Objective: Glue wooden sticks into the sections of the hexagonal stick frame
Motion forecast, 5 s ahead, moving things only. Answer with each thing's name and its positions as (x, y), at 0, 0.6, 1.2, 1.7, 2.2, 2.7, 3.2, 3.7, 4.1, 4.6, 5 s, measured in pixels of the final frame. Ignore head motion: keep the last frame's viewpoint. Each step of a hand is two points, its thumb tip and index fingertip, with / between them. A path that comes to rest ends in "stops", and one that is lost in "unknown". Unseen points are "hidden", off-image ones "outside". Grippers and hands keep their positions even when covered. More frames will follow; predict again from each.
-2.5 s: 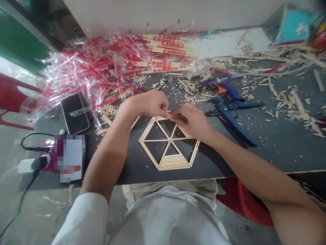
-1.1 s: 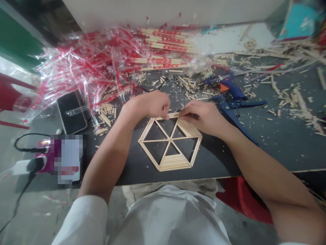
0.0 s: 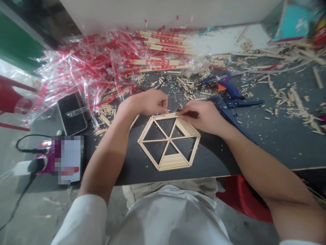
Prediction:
trimmed wooden stick: hidden hidden hidden hidden hidden hidden hidden (166, 115) (172, 114) stops
left hand: (166, 112)/(161, 112) (166, 112)/(161, 112) (167, 120)/(166, 114) (165, 120)/(166, 113) (167, 118)/(165, 113) (160, 110)/(159, 113) (155, 107)/(156, 109) (164, 116)/(164, 112) (168, 118)/(169, 118) (169, 118)/(167, 122) (170, 118)/(167, 120)

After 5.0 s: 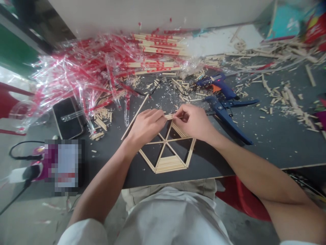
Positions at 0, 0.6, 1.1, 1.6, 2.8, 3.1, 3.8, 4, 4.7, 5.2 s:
blue-handled cutters: (225, 111) (225, 111) (225, 111) (225, 111) (225, 111) (225, 111) (225, 111) (225, 111) (192, 109) (178, 113)
trimmed wooden stick: (168, 116) (168, 116) (168, 117) (171, 114) (170, 116) (171, 116) (171, 113) (167, 111) (160, 104) (160, 106)
left hand: (165, 120)/(163, 123) (165, 120)/(164, 123) (165, 120)/(165, 122) (167, 119)/(170, 114) (165, 119)/(165, 123) (165, 120)/(165, 124) (166, 117)/(168, 115) (162, 114)/(164, 114) (156, 109)/(160, 108) (157, 110)/(161, 108)
right hand: (174, 119)/(178, 120) (174, 119)/(179, 120) (175, 119)/(175, 120) (174, 118)/(174, 117) (170, 123)/(176, 120) (169, 123)/(176, 120) (206, 112)/(206, 105) (216, 123)/(220, 99) (196, 117)/(202, 124) (179, 118)/(176, 118)

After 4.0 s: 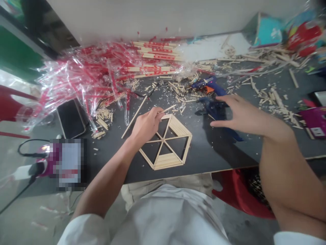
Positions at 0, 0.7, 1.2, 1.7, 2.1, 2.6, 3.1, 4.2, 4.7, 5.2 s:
blue-handled cutters: (217, 112) (185, 109) (171, 113) (169, 113) (168, 113) (169, 111) (174, 102) (200, 107) stops
trimmed wooden stick: (165, 111) (158, 104) (157, 106) (158, 106) (158, 107) (159, 107) (155, 104) (161, 118) (159, 120) (158, 120)
left hand: (160, 114)/(161, 114) (154, 109)/(157, 108) (155, 110)/(159, 108) (156, 111)/(160, 109) (156, 111)/(159, 109) (156, 111)/(159, 110) (154, 108)/(156, 108) (166, 119)/(161, 119) (151, 108)/(151, 108) (153, 109)/(155, 112)
right hand: (209, 122)/(213, 100) (190, 116)/(196, 122) (175, 117)/(172, 117) (174, 119)/(169, 118) (173, 119)/(169, 119) (171, 117)/(181, 127) (176, 110)/(183, 120) (166, 119)/(165, 122) (167, 119)/(167, 122) (164, 120)/(165, 122)

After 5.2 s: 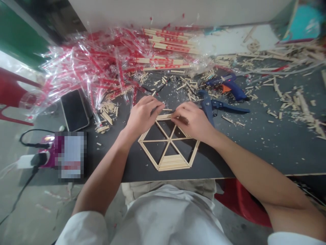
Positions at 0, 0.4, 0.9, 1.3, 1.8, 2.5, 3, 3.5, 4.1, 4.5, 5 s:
blue hot glue gun: (228, 84) (228, 84) (228, 84) (228, 84) (228, 84) (244, 66) (206, 83) (201, 85) (202, 84) (206, 82) (210, 80)
trimmed wooden stick: (166, 118) (170, 116) (171, 117) (171, 117) (169, 116) (158, 96) (159, 100) (160, 101) (159, 101) (159, 100) (166, 103)
left hand: (162, 106)/(163, 109) (168, 119)/(168, 120) (169, 118)/(168, 121) (169, 118)/(167, 121) (166, 117)/(167, 119) (163, 99)/(159, 97) (161, 100)/(158, 101) (160, 99)/(159, 102) (160, 99)/(159, 102) (162, 98)/(157, 101) (164, 106)/(169, 104)
right hand: (173, 118)/(173, 121) (172, 118)/(172, 120) (177, 112)/(175, 115) (176, 113)/(175, 116) (207, 89)/(208, 88) (228, 85)/(242, 77) (194, 98)/(202, 89) (193, 98)/(199, 91) (194, 98)/(199, 92) (190, 98)/(202, 87) (197, 95)/(205, 81)

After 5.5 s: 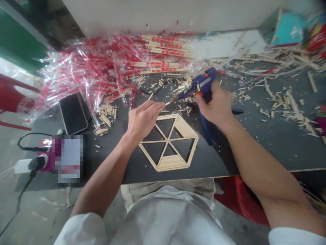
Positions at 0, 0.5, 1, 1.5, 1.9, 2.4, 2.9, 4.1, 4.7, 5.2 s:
blue hot glue gun: (203, 83) (207, 80) (211, 85) stops
trimmed wooden stick: (164, 105) (165, 106) (167, 109) (171, 113) (163, 120) (162, 121) (162, 121) (168, 118) stops
left hand: (161, 108)/(166, 106) (162, 108)/(166, 107) (172, 113)/(167, 113) (175, 119)/(170, 116) (156, 108)/(155, 107) (156, 109)/(157, 108) (156, 110)/(158, 108) (168, 119)/(168, 119) (170, 119)/(168, 121) (166, 118)/(165, 123)
right hand: (193, 96)/(199, 83) (196, 93)/(205, 85) (188, 101)/(187, 100) (173, 120)/(175, 115) (169, 120)/(167, 123) (167, 120)/(163, 122) (166, 119)/(162, 123) (181, 105)/(177, 108) (178, 111)/(175, 113) (178, 111)/(175, 114)

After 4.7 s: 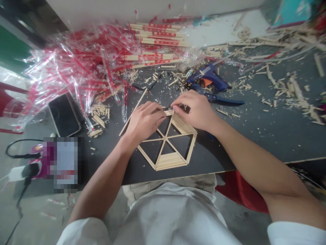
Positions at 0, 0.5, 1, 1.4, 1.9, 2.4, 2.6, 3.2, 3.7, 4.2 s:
left hand: (165, 116)/(164, 118) (162, 116)/(161, 121) (162, 115)/(161, 120) (164, 116)/(162, 119) (158, 107)/(158, 109) (148, 106)/(148, 108) (149, 108)/(149, 110) (159, 118)/(156, 117) (158, 117)/(159, 117) (157, 118)/(159, 118)
right hand: (174, 106)/(171, 109) (174, 107)/(171, 110) (170, 113)/(170, 113) (171, 109)/(171, 112) (177, 98)/(179, 107) (177, 105)/(172, 110) (177, 103)/(174, 108) (177, 101)/(175, 106) (178, 102)/(172, 105) (176, 104)/(171, 107)

